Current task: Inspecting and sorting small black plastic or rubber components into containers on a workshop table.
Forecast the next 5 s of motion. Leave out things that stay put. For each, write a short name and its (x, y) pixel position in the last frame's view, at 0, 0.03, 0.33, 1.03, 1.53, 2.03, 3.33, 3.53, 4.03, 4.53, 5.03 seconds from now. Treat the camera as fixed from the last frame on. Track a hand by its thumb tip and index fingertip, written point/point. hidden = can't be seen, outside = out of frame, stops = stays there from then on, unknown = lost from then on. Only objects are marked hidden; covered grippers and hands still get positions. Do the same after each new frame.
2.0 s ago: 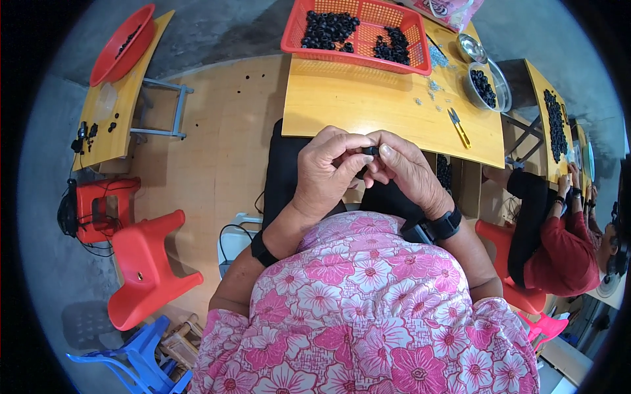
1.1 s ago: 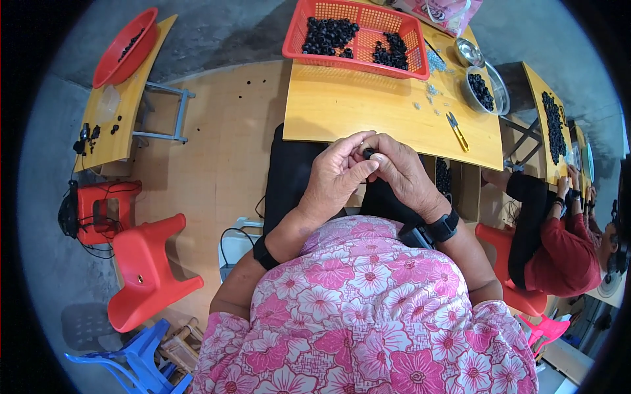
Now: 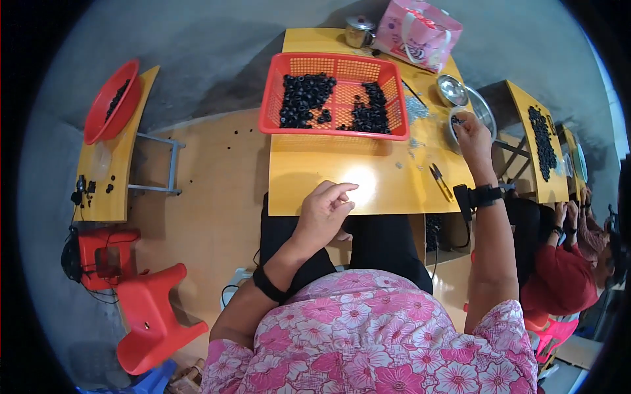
small black round plastic cap: hidden hidden hidden (336, 113) (363, 196) (368, 222) (356, 219) stops
left hand: (347, 205)/(354, 189) (349, 203)/(356, 189) (347, 198)/(353, 186) (348, 200)/(354, 186) (344, 202)/(346, 184) (362, 229)/(366, 214) (353, 223)/(355, 217) stops
right hand: (456, 127)/(461, 119) (449, 124)/(451, 116) (356, 115)/(349, 109) (342, 120)/(335, 114) (370, 196)/(360, 178) (371, 227)/(368, 202) (421, 170)/(424, 170) stops

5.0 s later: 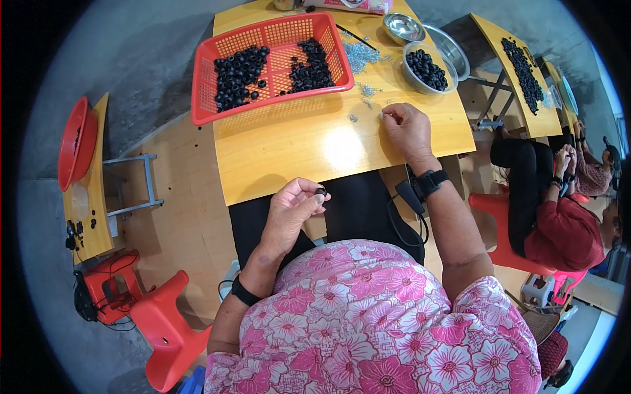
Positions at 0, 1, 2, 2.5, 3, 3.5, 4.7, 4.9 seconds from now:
left hand: (319, 195)/(320, 188) (319, 196)/(320, 189) (314, 193)/(315, 186) (310, 192)/(310, 186) (312, 194)/(313, 188) (316, 203)/(318, 195) stops
right hand: (387, 117)/(387, 114) (381, 106)/(381, 109) (402, 102)/(400, 100) (391, 97)/(392, 96) (398, 93)/(395, 91) (397, 94)/(390, 96) (318, 201)/(316, 196) (319, 200)/(316, 193)

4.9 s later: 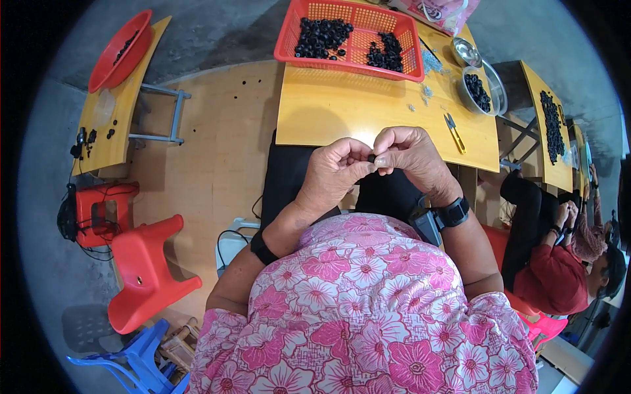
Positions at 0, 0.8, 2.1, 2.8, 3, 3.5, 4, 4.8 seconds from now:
small black round plastic cap: (372, 159) (369, 153) (360, 126) (358, 135) (359, 135) (358, 131) (357, 132) (365, 176)
left hand: (372, 166)/(371, 159) (368, 160)/(368, 149) (359, 133)/(359, 124) (355, 142)/(356, 133) (355, 141)/(356, 132) (358, 137)/(357, 129) (357, 139)/(356, 131) (365, 187)/(361, 173)
right hand: (377, 159)/(375, 154) (377, 156)/(373, 146) (395, 90)/(391, 85) (378, 61)/(377, 63) (378, 62)/(378, 64) (377, 60)/(377, 63) (382, 53)/(381, 50) (390, 171)/(383, 158)

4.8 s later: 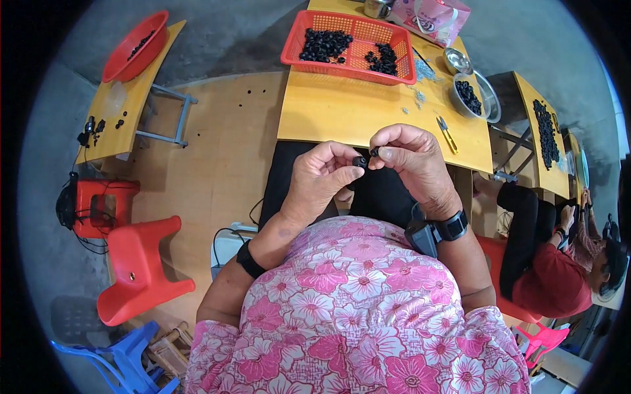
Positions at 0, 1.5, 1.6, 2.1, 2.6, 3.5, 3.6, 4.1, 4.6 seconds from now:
small black round plastic cap: (360, 162) (375, 184) (375, 183) (374, 180) (370, 182) (367, 185) stops
small black plastic insert: (375, 152) (387, 183) (386, 185) (384, 183) (379, 182) (375, 185) stops
left hand: (360, 171)/(356, 159) (376, 197)/(371, 181) (375, 196)/(370, 180) (375, 192)/(368, 182) (373, 192)/(365, 184) (368, 193)/(367, 182) (369, 197)/(368, 184) stops
right hand: (383, 153)/(376, 141) (393, 189)/(390, 174) (391, 190)/(390, 178) (391, 187)/(391, 179) (384, 186)/(382, 177) (383, 185)/(371, 167) (384, 188)/(368, 166) (383, 193)/(364, 169) (379, 187)/(360, 181)

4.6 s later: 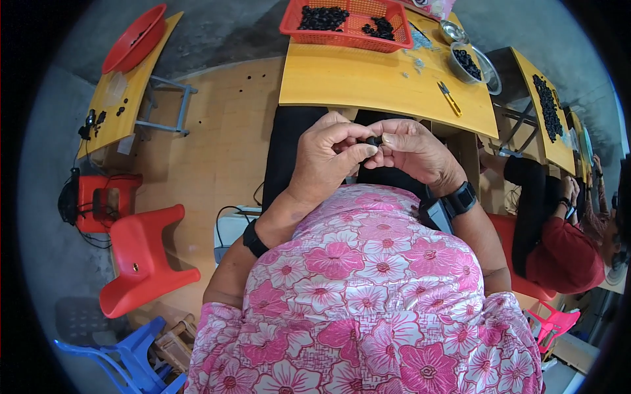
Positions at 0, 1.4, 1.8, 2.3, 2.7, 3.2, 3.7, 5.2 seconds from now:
small black round plastic cap: (373, 142) (371, 132) (387, 113) (421, 92) (477, 66) hidden hidden hidden
small black round plastic cap: hidden hidden hidden (339, 32) (339, 32) (339, 32) (339, 38) (384, 101)
left hand: (371, 151)/(370, 136) (381, 144)/(375, 113) (366, 124)/(359, 98) (365, 130)/(372, 114) (365, 108)/(373, 96) (359, 103)/(365, 89) (360, 107)/(367, 94) (382, 105)/(382, 102)
right hand: (385, 136)/(365, 135) (375, 131)/(367, 135) (404, 106)/(379, 116) (424, 95)/(417, 90) (474, 69)/(477, 65) (414, 42)/(411, 38) (349, 43)/(337, 38) (391, 99)/(384, 99)

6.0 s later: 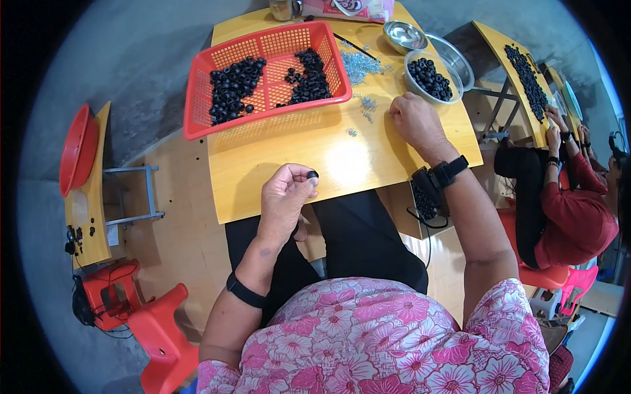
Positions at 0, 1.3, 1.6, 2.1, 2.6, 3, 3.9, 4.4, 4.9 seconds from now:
small black round plastic cap: (313, 175) (301, 214) (314, 206) (311, 212) (319, 211) (294, 184) (296, 184) (288, 218) (294, 289)
small black plastic insert: hidden hidden hidden hidden hidden hidden (299, 83) (318, 185) (322, 281)
left hand: (314, 179)/(313, 175) (297, 217)/(305, 208) (309, 212)/(313, 200) (314, 217)/(317, 208) (316, 217)/(319, 207) (298, 191)/(299, 180) (300, 191)/(301, 182) (290, 222)/(291, 208) (299, 289)/(296, 272)
right hand: (399, 113)/(398, 114) (369, 138)/(369, 140) (324, 195)/(318, 192) (320, 206)/(317, 204) (317, 190)/(317, 187) (307, 89)/(297, 84) (307, 88)/(296, 87) (325, 187)/(306, 172) (332, 286)/(319, 267)

